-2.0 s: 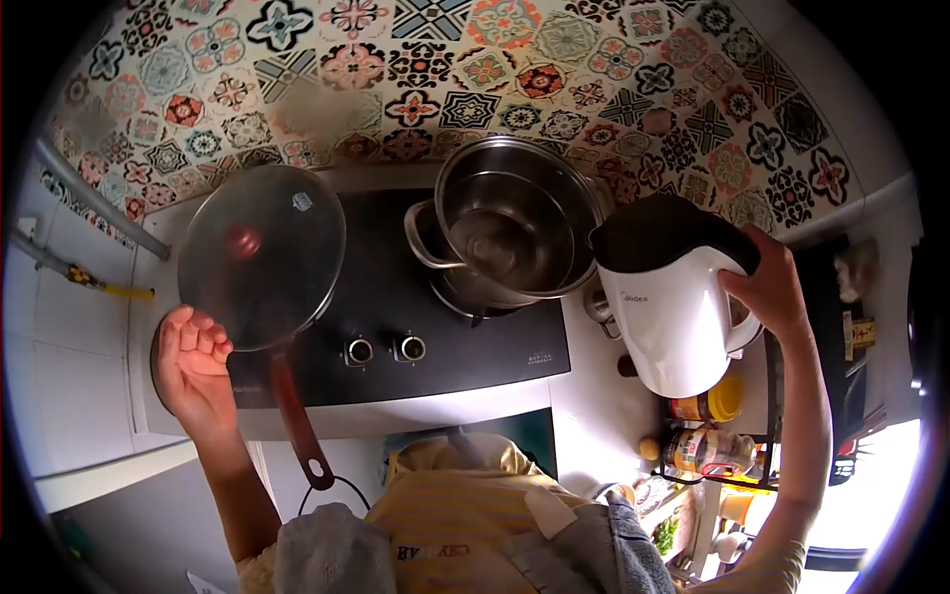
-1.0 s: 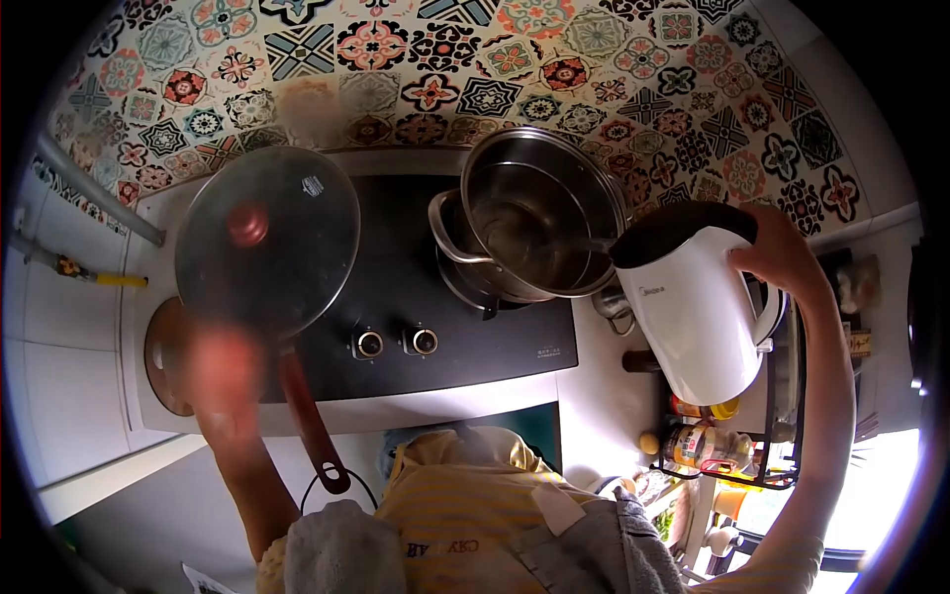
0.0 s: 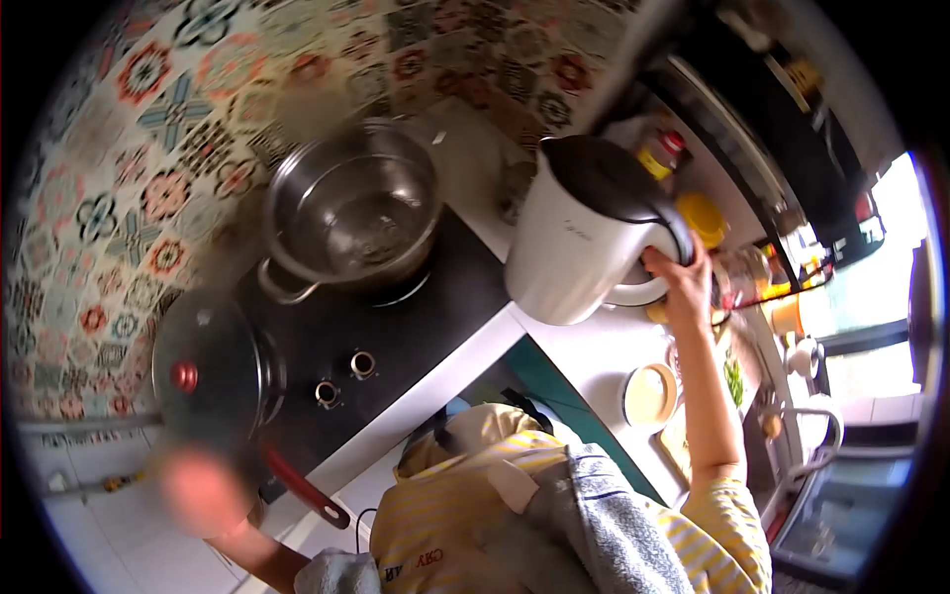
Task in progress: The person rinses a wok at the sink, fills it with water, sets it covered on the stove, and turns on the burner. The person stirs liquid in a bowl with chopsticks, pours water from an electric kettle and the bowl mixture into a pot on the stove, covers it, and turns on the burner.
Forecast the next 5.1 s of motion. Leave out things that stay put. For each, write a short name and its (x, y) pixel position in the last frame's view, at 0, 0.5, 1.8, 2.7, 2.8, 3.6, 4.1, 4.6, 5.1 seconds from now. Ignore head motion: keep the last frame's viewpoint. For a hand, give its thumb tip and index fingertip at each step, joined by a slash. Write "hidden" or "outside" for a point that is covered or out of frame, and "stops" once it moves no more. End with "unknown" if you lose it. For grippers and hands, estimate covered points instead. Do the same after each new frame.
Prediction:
white electric kettle with black lid: (591, 230) (616, 280) (594, 301) stops
white bowl with blue pattern: (649, 395) (649, 395) (652, 399) (621, 315) (607, 302) (381, 166) (365, 196) (354, 200) (326, 178)
left hand: (177, 455)/(185, 469) (211, 479)/(231, 501) (661, 360)/(655, 379) (443, 377)/(448, 372) (409, 371)/(417, 375) (296, 445)/(294, 438) (278, 462)/(275, 456) (259, 468)/(256, 462) (256, 466)/(252, 460)
right hand: (649, 256)/(661, 234) (654, 312)/(667, 304) (664, 418)/(654, 412) (672, 328)/(640, 309) (659, 314)/(624, 297) (423, 148)/(418, 156) (385, 168)/(392, 167) (341, 207)/(336, 166) (336, 201)/(313, 163)

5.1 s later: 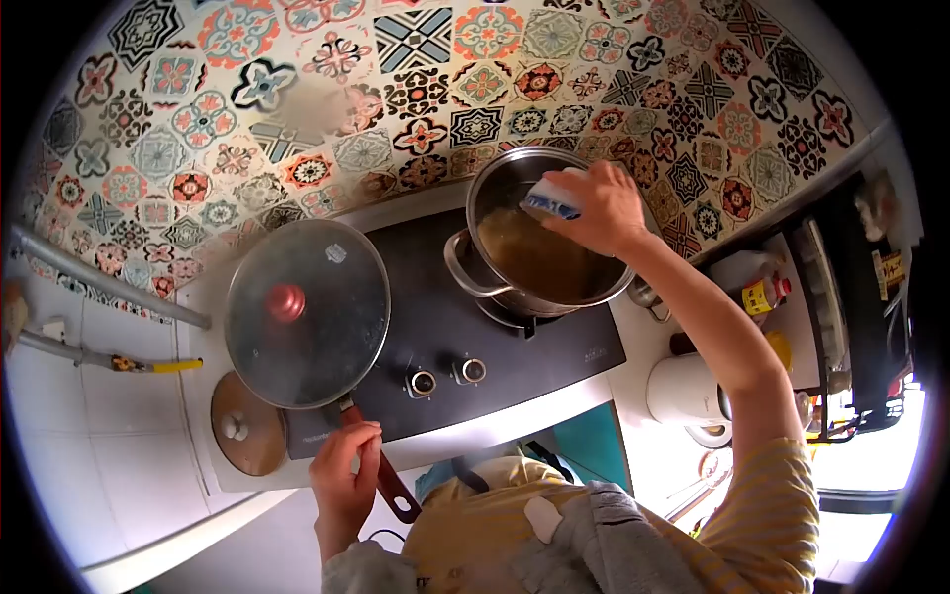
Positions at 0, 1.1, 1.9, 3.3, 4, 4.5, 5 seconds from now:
white bowl with blue pattern: (558, 200) (570, 174) (593, 178) (707, 359) (687, 476) stops
left hand: (373, 440)/(373, 432) (373, 450)/(371, 443) (367, 448)/(366, 441) (444, 495)/(446, 488) (610, 534)/(617, 527) (312, 535)/(302, 520) (300, 475)/(307, 475)
right hand: (555, 225)/(550, 179) (583, 194)/(573, 135) (611, 202)/(609, 135) (736, 373)/(705, 353) (695, 493)/(688, 486) (697, 494)/(686, 486) (479, 398)/(495, 385)

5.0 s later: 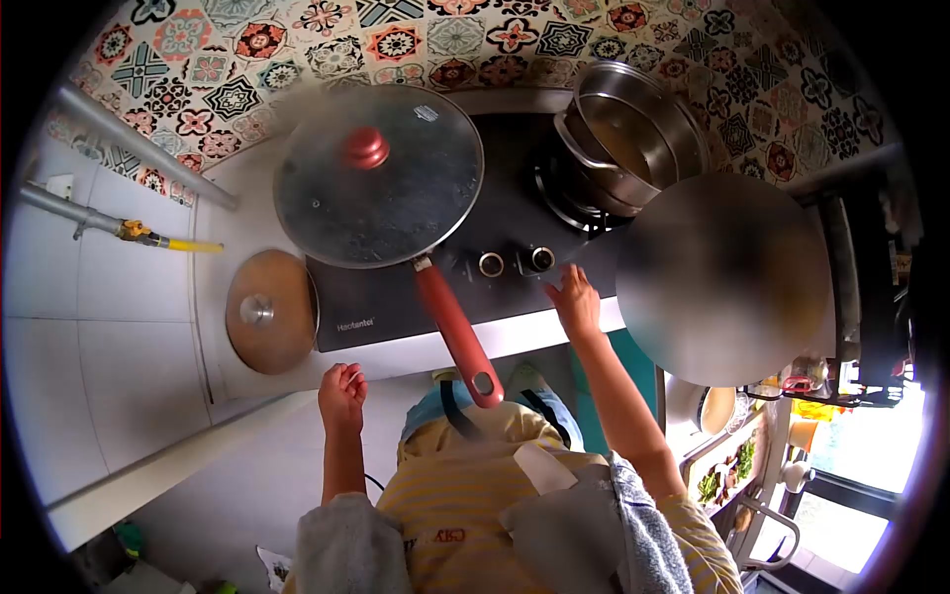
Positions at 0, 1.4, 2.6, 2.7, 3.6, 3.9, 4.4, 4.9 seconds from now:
brown glass pot lid with metal knob: (270, 310) (270, 310) (270, 310) (270, 310) (270, 310) (273, 311) (257, 337) (564, 175)
left hand: (335, 366)/(342, 367) (339, 393)/(343, 390) (326, 380)/(332, 376) (325, 381)/(331, 377) (267, 337)/(257, 332) (268, 308)/(250, 291) (246, 339)/(233, 329) (575, 104)/(562, 46)
right hand: (547, 288)/(564, 277) (547, 269)/(533, 261) (545, 265)/(534, 260) (545, 265)/(533, 259) (569, 333)/(569, 332) (579, 372)/(579, 367) (585, 375)/(584, 373) (628, 378)/(628, 374)

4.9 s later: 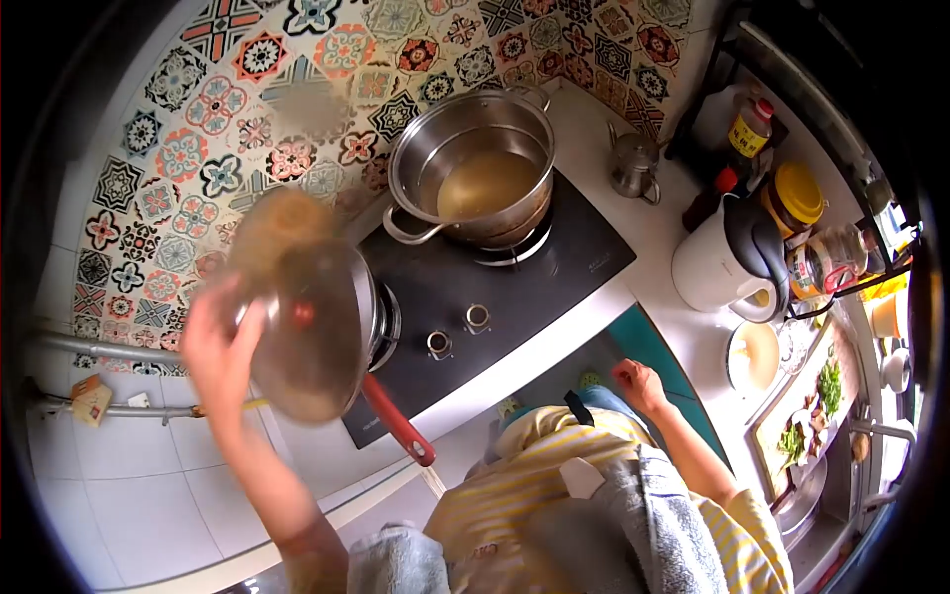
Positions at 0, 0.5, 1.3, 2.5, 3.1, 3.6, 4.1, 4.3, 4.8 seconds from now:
brown glass pot lid with metal knob: (301, 330) (476, 150) stops
left hand: (256, 310)/(237, 282) (473, 129)/(463, 108) (515, 142)/(499, 122) (487, 315)/(474, 302) stops
right hand: (622, 380)/(620, 376) (682, 426)/(683, 423) (684, 435)/(682, 434) (680, 446)/(676, 444) (680, 442)/(678, 439) stops

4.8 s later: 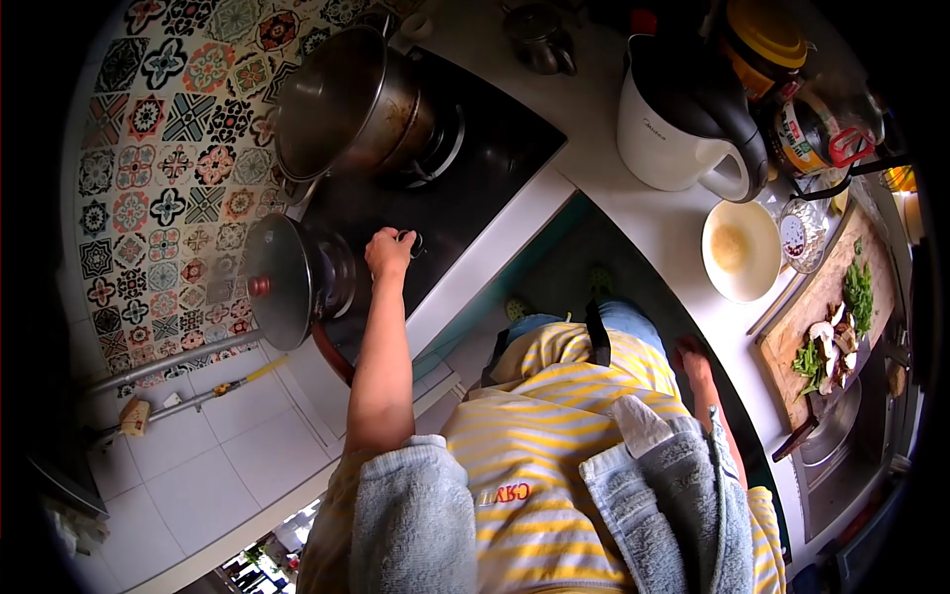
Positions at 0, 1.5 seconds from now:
round stove knob: (413, 242) (389, 265)
left hand: (412, 232)/(395, 234) (473, 365)/(477, 355)
right hand: (677, 345)/(675, 339) (646, 364)/(642, 362)

